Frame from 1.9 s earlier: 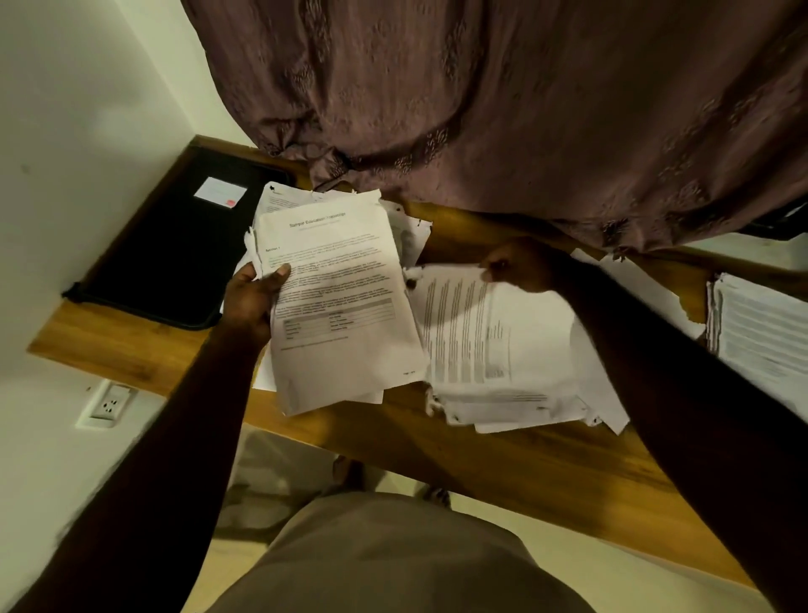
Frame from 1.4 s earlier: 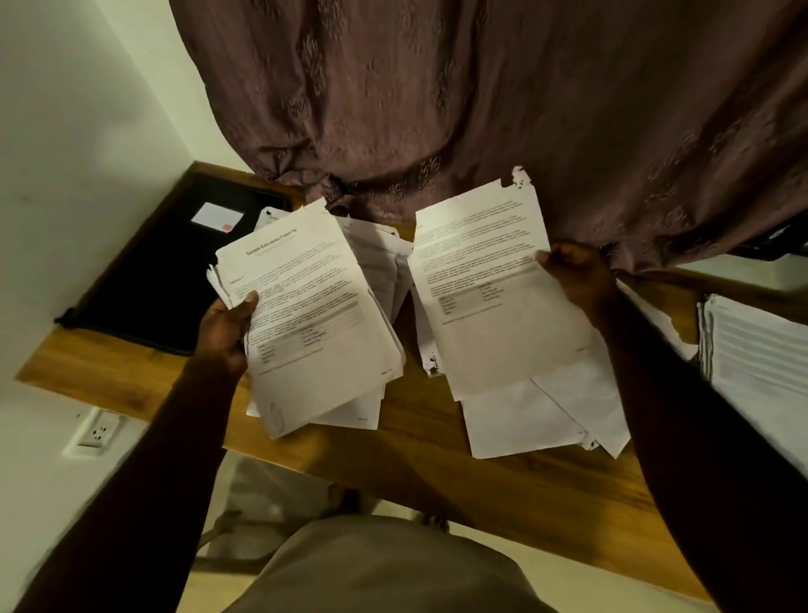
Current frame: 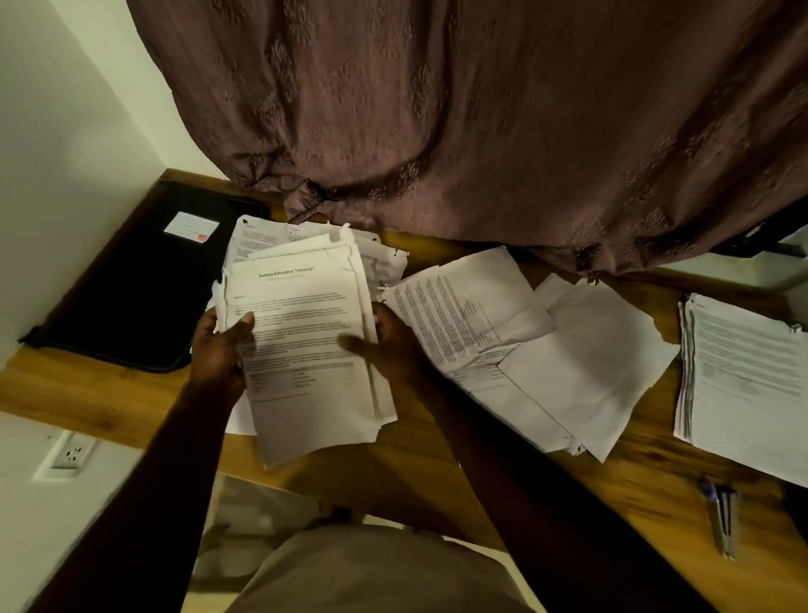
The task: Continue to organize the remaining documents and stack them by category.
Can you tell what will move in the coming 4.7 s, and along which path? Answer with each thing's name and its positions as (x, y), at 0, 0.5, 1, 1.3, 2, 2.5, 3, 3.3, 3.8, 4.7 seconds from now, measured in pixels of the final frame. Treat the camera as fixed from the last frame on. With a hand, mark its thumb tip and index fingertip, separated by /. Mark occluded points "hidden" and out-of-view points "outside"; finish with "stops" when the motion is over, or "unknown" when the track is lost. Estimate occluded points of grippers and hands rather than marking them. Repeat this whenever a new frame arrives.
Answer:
thick stack of printed papers with title page: (303, 348) (316, 366) (292, 360) (298, 356) (284, 357) (304, 355) (296, 353) (307, 354) (329, 362) (365, 367)
creased printed sheet with marked corner: (470, 307) (470, 307) (444, 313) (440, 314) (433, 270) (444, 296) (416, 360) (433, 358) stops
printed sheet with ragged top edge: (591, 364) (591, 364) (591, 364) (591, 364) (591, 364) (591, 364) (591, 364) (591, 364) (604, 360) (515, 378)
left hand: (254, 319)/(245, 306) (282, 338)/(286, 329) (252, 337)/(259, 320) (257, 334)/(265, 317) (240, 337)/(249, 322) (263, 328)/(273, 314) (256, 333)/(269, 317) (267, 330)/(279, 314) (290, 336)/(303, 318) (332, 337)/(341, 320)
right hand: (335, 335)/(351, 318) (370, 306)/(369, 298) (430, 294)/(424, 257) (424, 291)/(425, 276) (469, 216)/(476, 225) (514, 263)/(511, 264) (481, 309)/(488, 305) (502, 325)/(525, 319) (558, 352)/(573, 337) (550, 385)/(554, 379)

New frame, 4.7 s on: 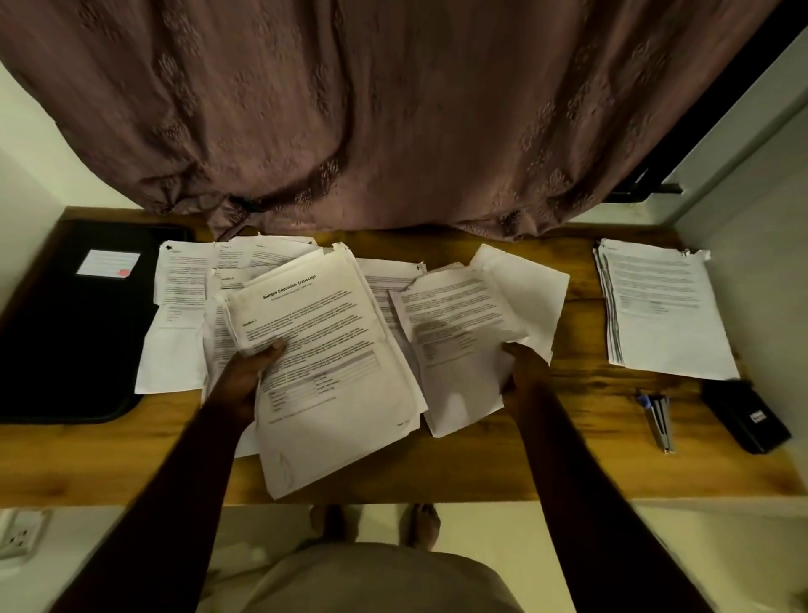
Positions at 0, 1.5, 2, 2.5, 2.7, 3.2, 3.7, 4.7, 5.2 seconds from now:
thick stack of printed papers with title page: (326, 367) (323, 371) (284, 371) (283, 378) (284, 388) (217, 407) (147, 432) (120, 414) (113, 394)
creased printed sheet with marked corner: (389, 297) (389, 297) (366, 311) (353, 309) (374, 338) (411, 340) stops
printed sheet with ragged top edge: (465, 341) (535, 317) stops
printed sheet with punched corner: (177, 316) (177, 316) (177, 316) (177, 316) (177, 316) (177, 316) (177, 316) (177, 316) (71, 261)
flat printed sheet: hidden hidden hidden hidden hidden (253, 349) (253, 349) (272, 373) (307, 374)
left hand: (287, 344)/(293, 327) (288, 347)/(292, 329) (243, 353)/(255, 332) (240, 361)/(251, 342) (244, 368)/(256, 352) (167, 389)/(185, 378) (100, 404)/(123, 395) (61, 403)/(85, 382) (55, 372)/(79, 364)
right hand: (499, 344)/(503, 339) (455, 347)/(471, 316) (349, 351)/(349, 329) (379, 369)/(378, 327) (402, 373)/(406, 336) (454, 336)/(467, 324) (264, 320)/(272, 299) (280, 307)/(292, 288) (204, 259)/(212, 245)

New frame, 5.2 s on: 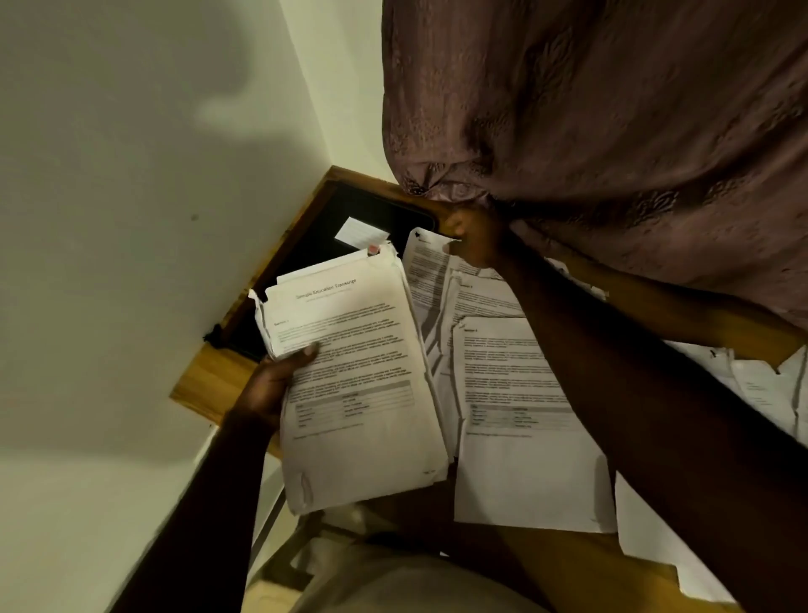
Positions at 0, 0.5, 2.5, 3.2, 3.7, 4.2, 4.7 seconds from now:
thick stack of printed papers with title page: (353, 379) (319, 359) (530, 447) (510, 514) (494, 509) (436, 476) (399, 447)
left hand: (323, 347)/(329, 335) (278, 333)/(289, 311) (507, 405)/(510, 375) (480, 466)/(472, 442) (448, 465)/(424, 421) (402, 462)/(401, 444) (369, 452)/(365, 419)
right hand: (448, 255)/(455, 241) (425, 245)/(426, 232) (522, 286)/(512, 289) (572, 435)/(538, 424) (522, 461)/(506, 425) (518, 395)/(521, 395) (558, 379)/(588, 354)

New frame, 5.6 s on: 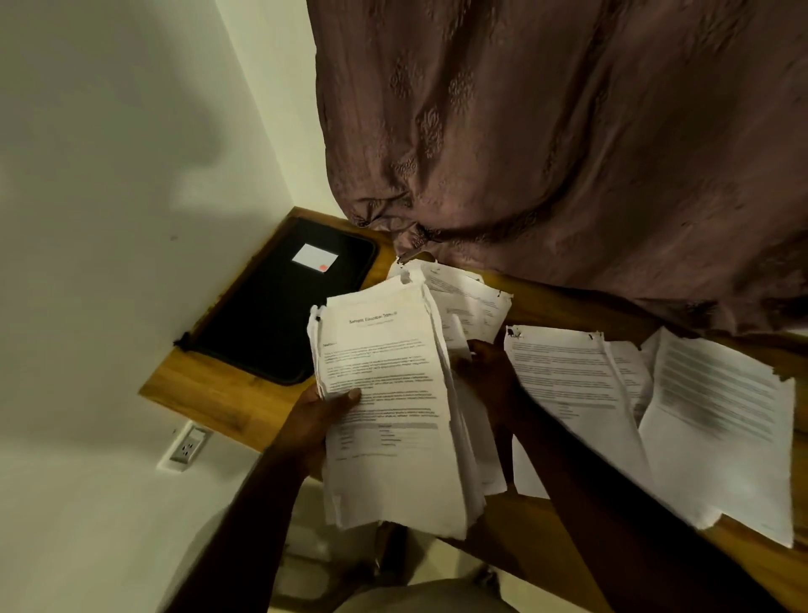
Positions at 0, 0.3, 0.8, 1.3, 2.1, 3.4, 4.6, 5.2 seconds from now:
thick stack of printed papers with title page: (389, 407) (390, 423) (373, 434) (375, 396) (367, 391) (436, 354) (457, 299) (448, 317)
flat printed sheet: (473, 411) (480, 466) hidden hidden hidden hidden hidden hidden
worn printed sheet: (461, 310) (461, 310) (461, 310) (461, 310) (443, 328) hidden hidden hidden
left hand: (361, 396)/(367, 379) (357, 411)/(360, 398) (339, 415)/(340, 404) (341, 391)/(337, 378) (335, 378)/(342, 368) (412, 333)/(374, 305) (418, 343)/(410, 313) (419, 344)/(407, 308)
right hand: (449, 358)/(451, 346) (433, 378)/(429, 366) (425, 382)/(419, 388) (426, 376)/(423, 355) (478, 318)/(487, 308) (466, 340)/(466, 312) (482, 347)/(489, 326) (473, 348)/(479, 329)

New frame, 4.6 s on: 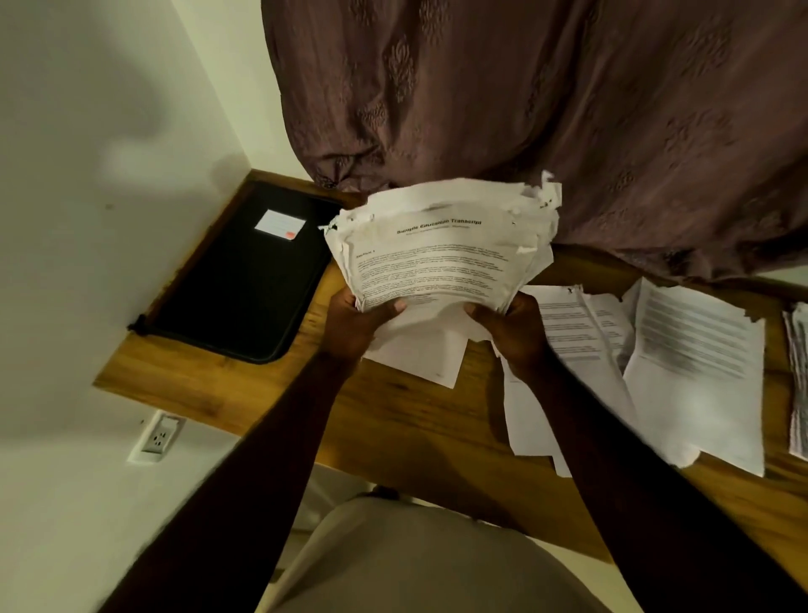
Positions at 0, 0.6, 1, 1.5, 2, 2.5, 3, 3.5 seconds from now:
thick stack of printed papers with title page: (439, 259) (431, 280) (420, 260) (431, 262) (440, 275) (433, 274) (436, 279) (436, 263)
left hand: (400, 309)/(389, 277) (401, 310)/(386, 273) (406, 312)/(398, 287) (388, 284)/(382, 256) (408, 252)/(404, 218) (410, 233)/(401, 199) (412, 228)/(403, 199) (389, 197)/(373, 179)
right hand: (468, 309)/(474, 286) (458, 311)/(463, 291) (458, 312)/(463, 298) (470, 309)/(476, 283) (478, 243)/(493, 201) (459, 229)/(464, 179) (469, 231)/(482, 147) (475, 279)/(475, 259)

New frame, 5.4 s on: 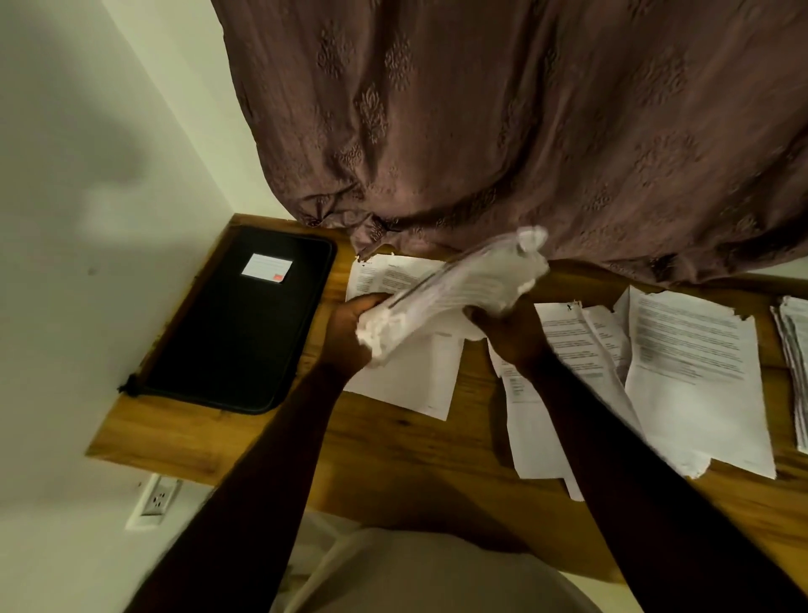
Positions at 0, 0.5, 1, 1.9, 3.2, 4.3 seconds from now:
thick stack of printed papers with title page: (452, 293) (406, 288) (470, 248) outside (761, 434) (748, 431)
printed sheet with ragged top edge: (698, 379) (698, 379) (698, 379) (745, 355) (596, 339) (581, 332)
blank white sheet: (621, 310) (621, 310) (643, 312) (683, 317) (662, 338) (644, 340)
thin pile of printed sheets: (407, 360) (407, 360) (407, 360) (407, 360) (407, 360) (377, 319)
left hand: (394, 316)/(377, 287) (385, 313)/(378, 298) (448, 286)/(451, 262) (737, 395)/(735, 394) (630, 420)/(631, 388) (410, 363)/(407, 328)
right hand: (468, 311)/(470, 293) (445, 319)/(453, 302) (517, 303)/(525, 282) outside (775, 475)/(776, 448) (499, 354)/(504, 340)

